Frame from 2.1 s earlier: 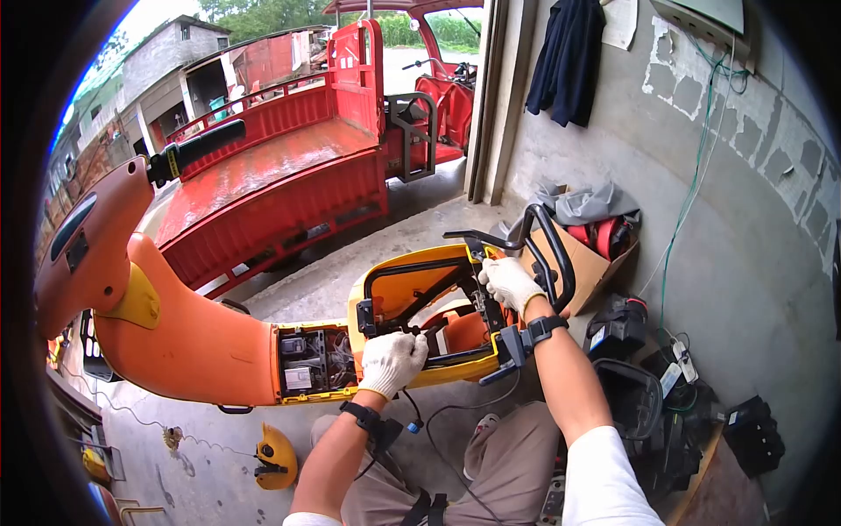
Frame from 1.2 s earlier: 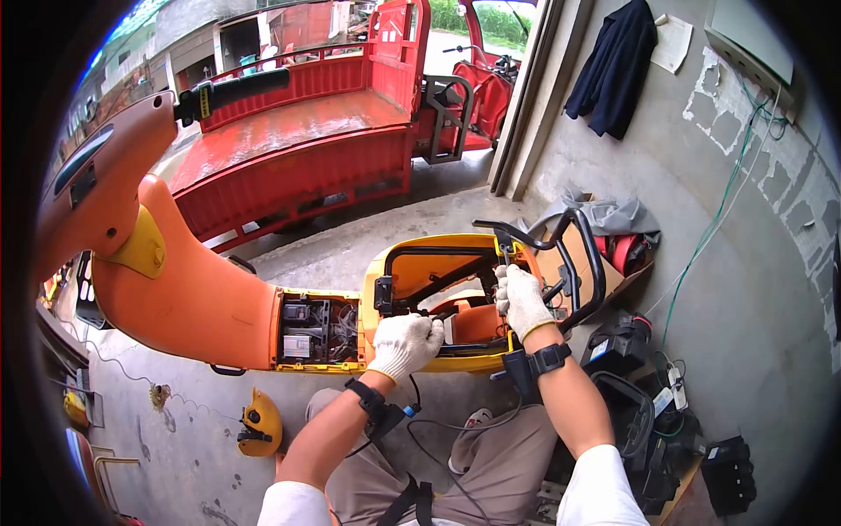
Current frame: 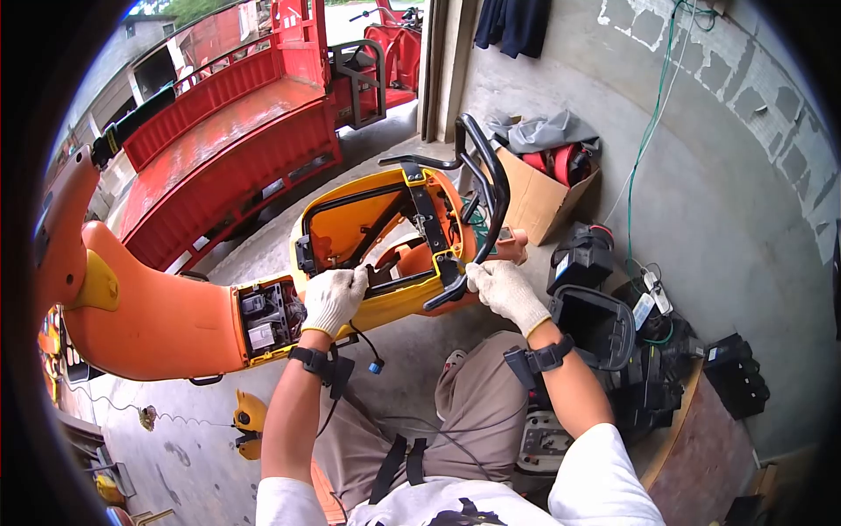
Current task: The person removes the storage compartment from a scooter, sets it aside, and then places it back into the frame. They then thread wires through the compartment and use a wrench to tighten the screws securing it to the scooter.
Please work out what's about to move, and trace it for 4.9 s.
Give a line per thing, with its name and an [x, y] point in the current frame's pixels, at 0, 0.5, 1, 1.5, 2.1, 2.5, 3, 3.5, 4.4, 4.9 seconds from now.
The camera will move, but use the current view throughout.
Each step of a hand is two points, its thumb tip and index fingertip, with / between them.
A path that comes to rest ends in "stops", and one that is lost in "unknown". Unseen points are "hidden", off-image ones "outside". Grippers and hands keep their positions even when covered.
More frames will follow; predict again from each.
dark gray plastic storage compartment: [594, 327] [594, 327] [594, 327] [594, 327] [594, 327] [594, 327] [590, 326] [604, 349] [659, 391] [567, 452]
small metal wrench: hidden hidden [512, 360] [518, 360] [564, 370] hidden hidden hidden hidden hidden
left hand: [363, 268]/[353, 288] [363, 274]/[367, 265] outside outside outside/[534, 521] [475, 481]/[511, 460] [339, 426]/[348, 417] [451, 398]/[458, 389] [554, 421]/[535, 372] outside/[228, 504]
right hand: [469, 269]/[474, 290] [507, 351]/[490, 360] [519, 370]/[506, 375] [524, 371]/[510, 376] [545, 376]/[550, 371] [597, 352]/[581, 369] [582, 351]/[577, 362] [598, 389]/[598, 402] [725, 457]/[720, 424] [822, 392]/[790, 393]

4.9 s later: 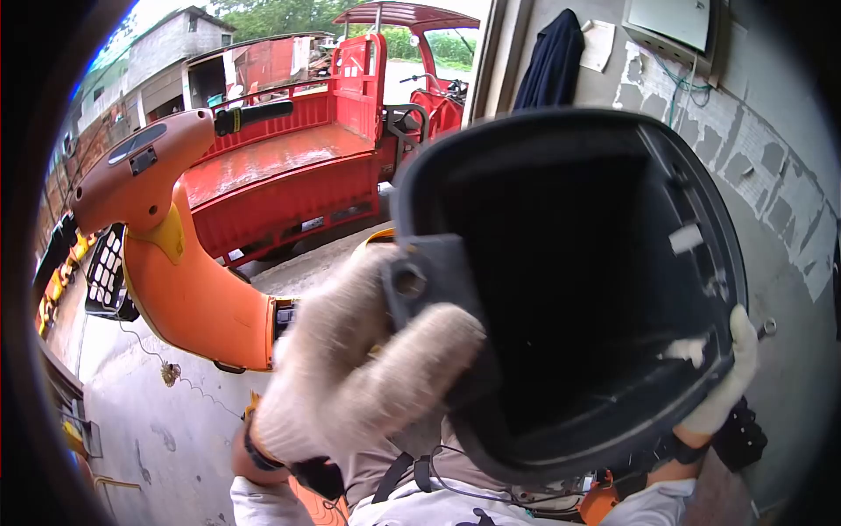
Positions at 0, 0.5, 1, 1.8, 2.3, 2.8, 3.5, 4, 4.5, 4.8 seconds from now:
dark gray plastic storage compartment: [572, 289] [469, 211] [439, 235] [430, 260] [430, 261] [434, 257] [434, 256] [436, 250] [431, 239] [432, 237]
black cable with blue plug: [399, 362] [399, 362] [399, 362] [398, 369] [416, 372] [456, 376] [443, 345] [478, 427] [504, 335] [464, 300]
left hand: [453, 330]/[446, 277] [359, 204]/[373, 199] [370, 233]/[372, 232] [399, 347]/[386, 339] [414, 336]/[406, 337] [429, 303]/[441, 308] [429, 295]/[440, 303] [433, 284]/[447, 294] [434, 274]/[446, 281] [434, 276]/[440, 284]
right hand: [743, 304]/[712, 307] [555, 233]/[545, 246] [489, 251]/[494, 265] [475, 277]/[476, 298] [477, 278]/[481, 299] [478, 276]/[478, 293] [452, 347]/[450, 350] [476, 389]/[460, 379] [488, 337]/[486, 334] [461, 310]/[459, 312]

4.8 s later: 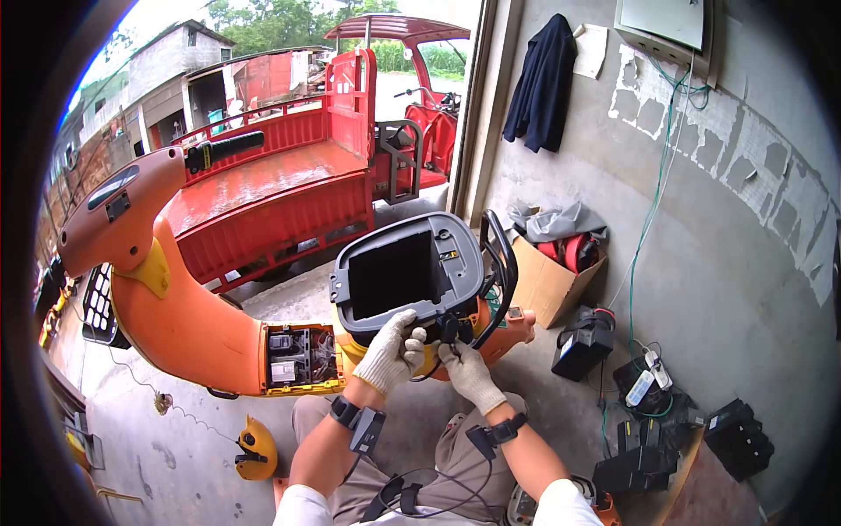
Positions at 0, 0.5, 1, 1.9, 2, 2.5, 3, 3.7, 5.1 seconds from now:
dark gray plastic storage compartment: [407, 272] [406, 273] [402, 278] [409, 276] [407, 278] [407, 270] [411, 286] [452, 290] [414, 298]
black cable with blue plug: [449, 331] [435, 298] [432, 305] [424, 296] [423, 295] [419, 290] [427, 231] hidden [415, 381]
left hand: [412, 312]/[418, 321] [411, 315]/[420, 324] [410, 324]/[414, 333] [444, 304]/[434, 318] [444, 307]/[430, 320] [424, 263]/[426, 278] [421, 196]/[423, 203] [446, 293]/[451, 285] [359, 290]/[349, 272]
right hand: [442, 347]/[442, 347] [414, 334]/[419, 328] [443, 320]/[433, 320] [431, 321]/[434, 325] [430, 321]/[435, 325] [444, 308]/[449, 333] [454, 306]/[456, 332] [469, 330]/[475, 323] [477, 312]/[484, 310]

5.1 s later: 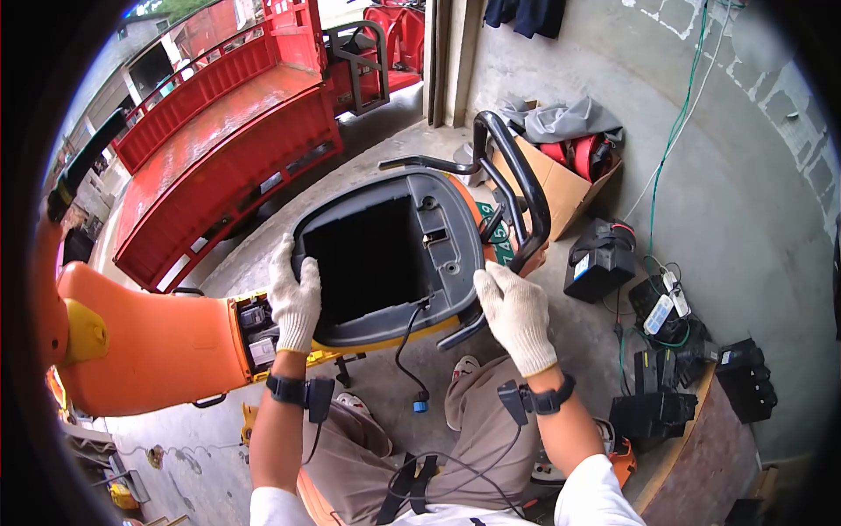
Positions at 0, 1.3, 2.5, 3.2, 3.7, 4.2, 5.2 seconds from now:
left hand: [306, 262]/[288, 239] [313, 268]/[281, 242] [426, 328]/[438, 299] [365, 287]/[367, 270] [369, 286]/[371, 274] [375, 296]/[373, 281] [374, 293]/[375, 281]
right hand: [480, 275]/[490, 265] [468, 303]/[490, 260] [500, 348]/[511, 325] [609, 440]/[600, 441] [575, 472]/[575, 466] outside outside

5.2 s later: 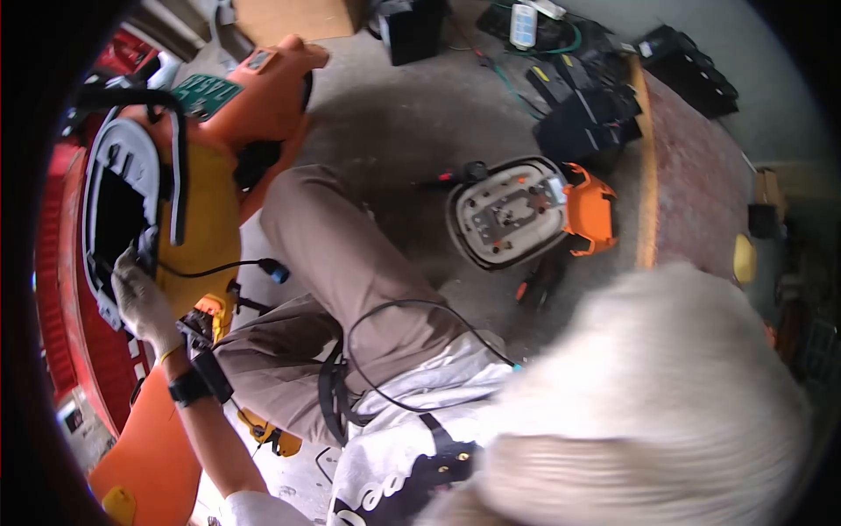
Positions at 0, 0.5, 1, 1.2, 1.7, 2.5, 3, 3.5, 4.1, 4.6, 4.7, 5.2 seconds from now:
small metal wrench: [104, 264] [103, 271] [99, 275] [100, 281] [102, 300] [102, 289] [99, 267] [165, 348] [102, 322] [105, 293] [103, 296] [91, 289]
left hand: [124, 262]/[131, 248] [124, 267]/[127, 251] [124, 271]/[128, 252] [122, 274]/[126, 257] [118, 286]/[120, 275] [125, 276]/[128, 262] [109, 271]/[114, 261] [172, 350]/[194, 326] [117, 316]/[112, 297] [122, 285]/[117, 272] [124, 292]/[120, 279] [99, 283]/[110, 275]
right hand: [659, 454]/[670, 407] [723, 305]/[727, 215] [529, 223]/[527, 228] [513, 234]/[516, 233] [502, 213]/[514, 212] [494, 209]/[498, 215] [449, 155]/[447, 166] [202, 339]/[206, 336] unknown

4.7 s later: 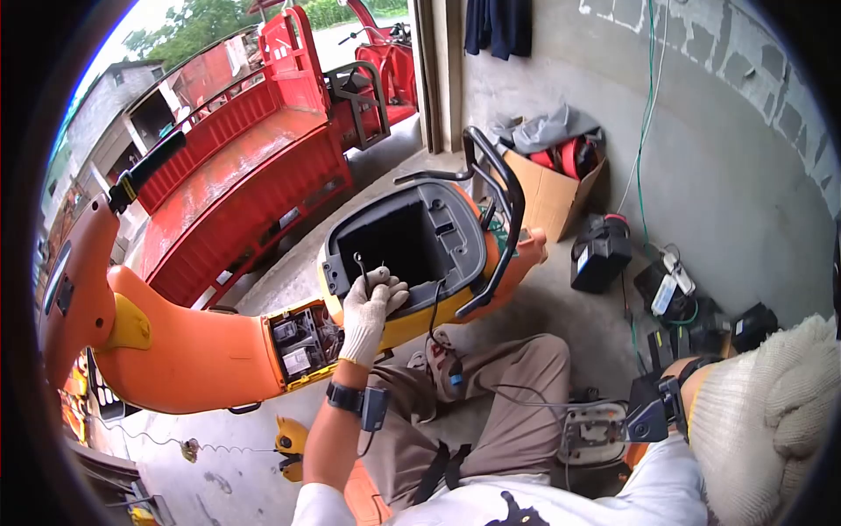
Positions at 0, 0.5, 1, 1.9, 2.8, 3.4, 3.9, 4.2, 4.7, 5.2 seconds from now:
small metal wrench: [361, 270] [365, 257] [363, 256] [363, 257] [366, 257] stops
left hand: [384, 290]/[387, 280] [381, 265]/[391, 272] [377, 267]/[384, 265] [378, 266]/[384, 265] [385, 266]/[388, 267] [384, 273]/[382, 260] stops
right hand: [809, 384]/[825, 310] [470, 302]/[459, 292] [434, 200]/[433, 203] [437, 203]/[436, 201] [435, 205]/[435, 200] [434, 203]/[437, 201] [437, 205]/[425, 199] stops

